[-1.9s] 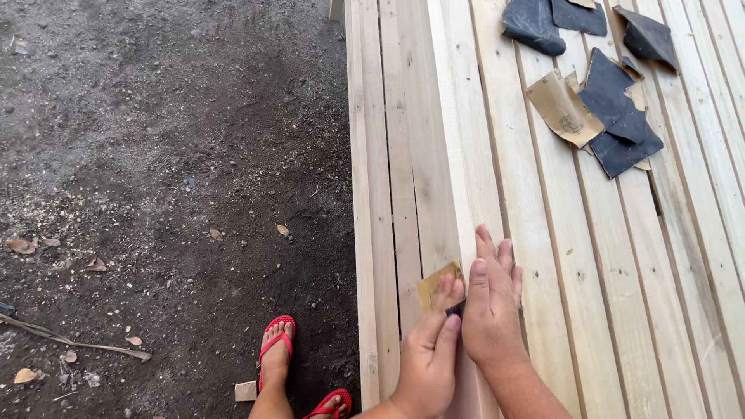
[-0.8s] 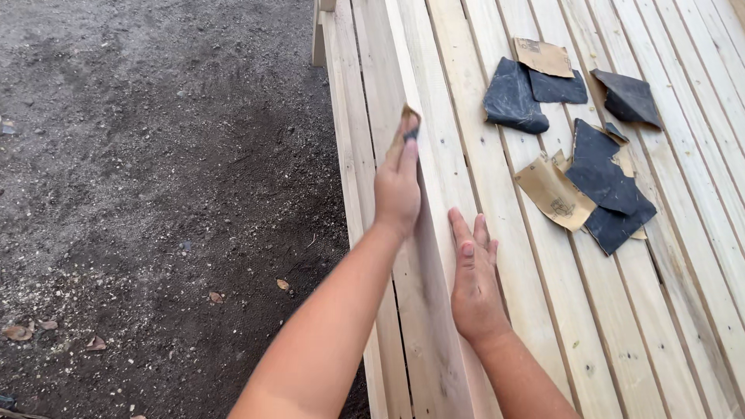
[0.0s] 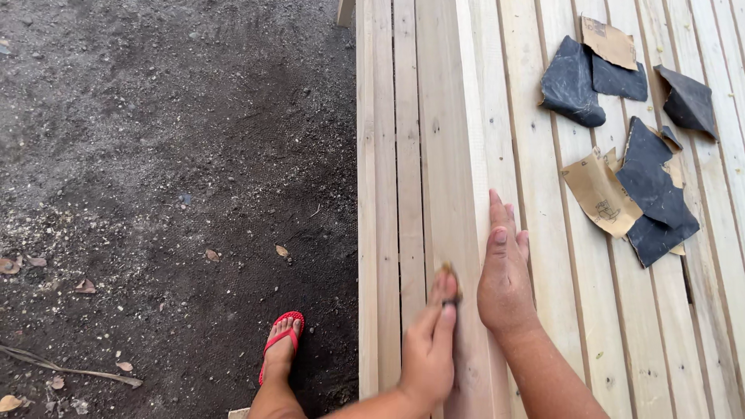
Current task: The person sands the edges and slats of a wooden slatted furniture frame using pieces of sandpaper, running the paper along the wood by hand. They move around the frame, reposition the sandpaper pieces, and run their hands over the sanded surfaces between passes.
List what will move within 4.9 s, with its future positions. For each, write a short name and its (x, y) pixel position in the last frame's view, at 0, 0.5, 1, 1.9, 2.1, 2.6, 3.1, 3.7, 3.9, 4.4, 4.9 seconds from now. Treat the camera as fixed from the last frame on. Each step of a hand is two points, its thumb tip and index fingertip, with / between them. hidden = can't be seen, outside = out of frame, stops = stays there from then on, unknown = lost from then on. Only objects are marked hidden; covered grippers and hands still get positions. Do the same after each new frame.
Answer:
black sandpaper piece with tan backing: (449, 285) (444, 280) (440, 281) (428, 37) (423, 80) outside (439, 195) (429, 50) (426, 27) (369, 94) (373, 123)
left hand: (452, 300)/(455, 266) (460, 295)/(467, 257) (460, 304)/(464, 261) (457, 47)/(461, 20) (459, 110)/(463, 84) outside (469, 221)/(447, 173) (446, 65)/(428, 41) (453, 52)/(432, 27) (383, 108)/(384, 108) (382, 107)/(351, 113)
right hand: (500, 229)/(495, 193) (505, 226)/(495, 188) (502, 236)/(481, 201) (469, 240)/(467, 206) (480, 225)/(472, 188) (489, 102)/(469, 87) (512, 81)/(478, 79) (510, 74)/(479, 75) (510, 77)/(480, 79) (454, 64)/(475, 34) (463, 77)/(485, 46)

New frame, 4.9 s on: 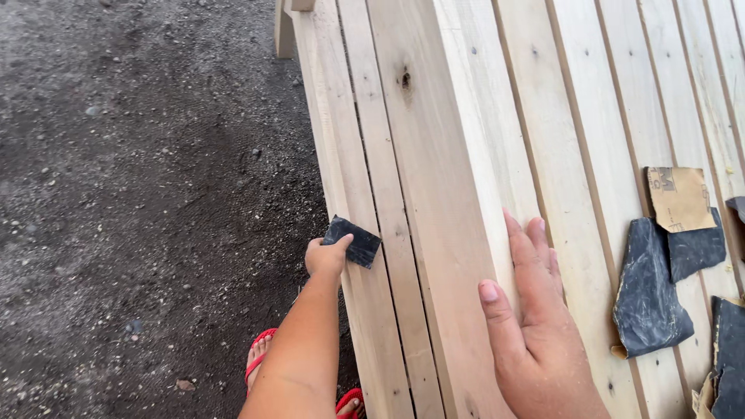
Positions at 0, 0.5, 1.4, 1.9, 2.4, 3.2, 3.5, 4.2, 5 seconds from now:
black sandpaper piece with tan backing: (353, 242) (387, 185) (439, 341) (459, 407) (413, 148) (384, 74) outside outside (403, 12)
left hand: (360, 219)/(321, 223) (400, 199)/(404, 179) (446, 373)/(445, 326) outside/(493, 389) (440, 197)/(422, 148) (405, 132)/(399, 87) outside outside outside
right hand: (490, 287)/(510, 221) (473, 272)/(491, 211) (477, 248)/(473, 197) (481, 235)/(470, 183) (470, 159)/(454, 119) (413, 79)/(423, 33) (406, 91)/(422, 50) (480, 36)/(461, 28) (411, 41)/(413, 35)

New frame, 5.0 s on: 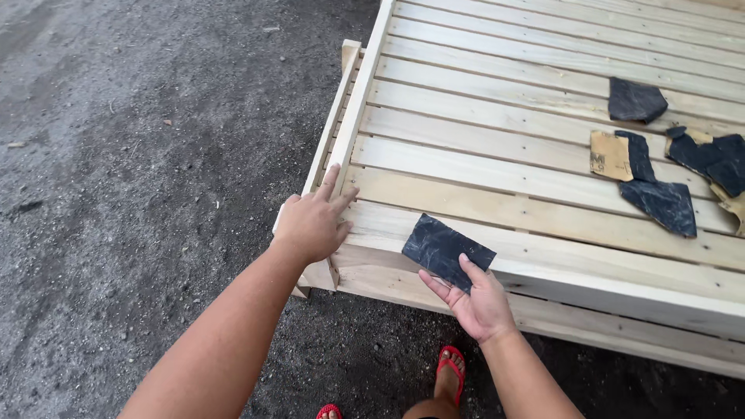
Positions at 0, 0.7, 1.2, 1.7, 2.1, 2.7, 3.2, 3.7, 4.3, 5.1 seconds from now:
black sandpaper piece with tan backing: (448, 253) (379, 287) (361, 295) (349, 288) (351, 278) (357, 279) (360, 282) (356, 278) (360, 279) (364, 278)
left hand: (348, 225)/(353, 189) (352, 230)/(347, 202) (361, 238)/(348, 208) (358, 239)/(347, 206) (356, 235)/(346, 205) stops
right hand: (464, 255)/(447, 245) (375, 277)/(382, 267) (355, 277)/(361, 263) (369, 282)/(355, 263) (340, 270)/(363, 270) (333, 266)/(352, 270) (355, 276)/(333, 277) (346, 262)/(333, 262) (353, 267)/(341, 260) (355, 266)/(342, 262)

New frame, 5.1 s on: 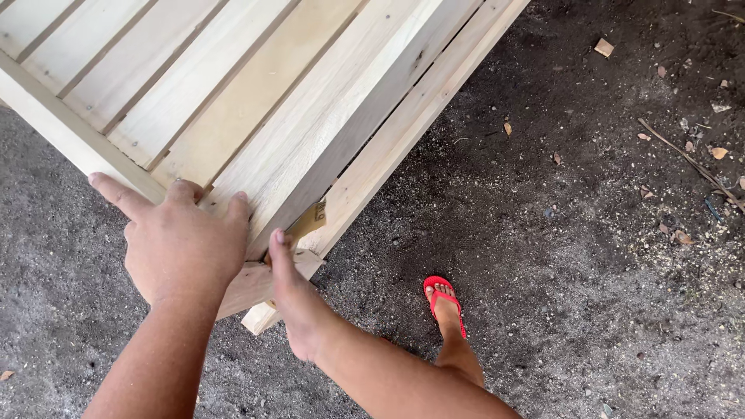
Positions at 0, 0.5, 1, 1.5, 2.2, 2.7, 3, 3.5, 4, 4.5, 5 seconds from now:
black sandpaper piece with tan backing: (306, 222) (322, 210) (300, 222) (291, 227) (289, 218) (286, 220) (397, 83) (407, 75) (360, 142) (344, 178) (384, 125)
left hand: (237, 202)/(192, 198) (236, 199)/(194, 199) (239, 199)/(197, 199) (236, 201)/(193, 200) (241, 207)/(197, 201) (244, 206)/(197, 202) (243, 208)/(198, 207) (243, 210)/(197, 213) stops
right hand: (283, 227)/(277, 239) (295, 196)/(243, 237) (266, 233)/(277, 234) (292, 212)/(293, 210) (275, 212)/(321, 165) (270, 203)/(319, 169) (396, 75)/(420, 63) (412, 52)/(436, 37) (368, 139)/(384, 128) (345, 165)/(309, 167) (381, 125)/(401, 118)

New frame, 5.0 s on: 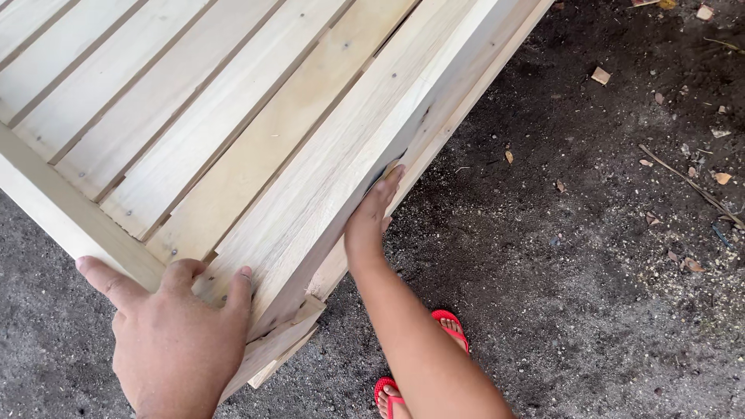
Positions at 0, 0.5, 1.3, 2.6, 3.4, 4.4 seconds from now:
black sandpaper piece with tan backing: (387, 172) (404, 134) (306, 264) (375, 174) (422, 130) (333, 238)
left hand: (241, 277)/(191, 276) (235, 281)/(179, 278) (229, 270)/(184, 267) (231, 279)/(178, 259) (333, 112)/(312, 67) (331, 108)/(311, 59)
right hand: (384, 175)/(403, 163) (390, 154)/(414, 132) (284, 275)/(328, 242) (360, 185)/(384, 166) (433, 119)/(413, 119) (333, 244)/(331, 231)

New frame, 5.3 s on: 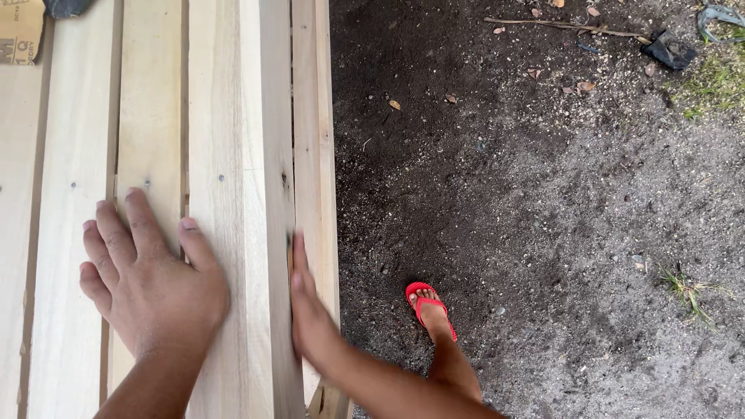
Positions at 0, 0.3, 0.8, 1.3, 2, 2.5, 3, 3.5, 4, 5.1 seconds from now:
black sandpaper piece with tan backing: (290, 256) (284, 132) (287, 196) (274, 203) (274, 260) (279, 237) (289, 200) (291, 240) (313, 322) (306, 404)
left hand: (186, 228)/(125, 197) (188, 229)/(123, 197) (187, 224)/(121, 194) (187, 221)/(124, 191) (189, 221)/(126, 190) (187, 223)/(126, 193) (188, 219)/(127, 189) (188, 218)/(127, 188) (186, 210)/(126, 177) (182, 197)/(124, 165)
right hand: (290, 259)/(297, 225) (288, 141)/(290, 116) (292, 211)/(297, 181) (282, 226)/(288, 184) (282, 287)/(285, 241) (288, 258)/(293, 219) (295, 218)/(297, 185) (293, 252)/(300, 213) (317, 325)/(311, 292) outside/(320, 393)

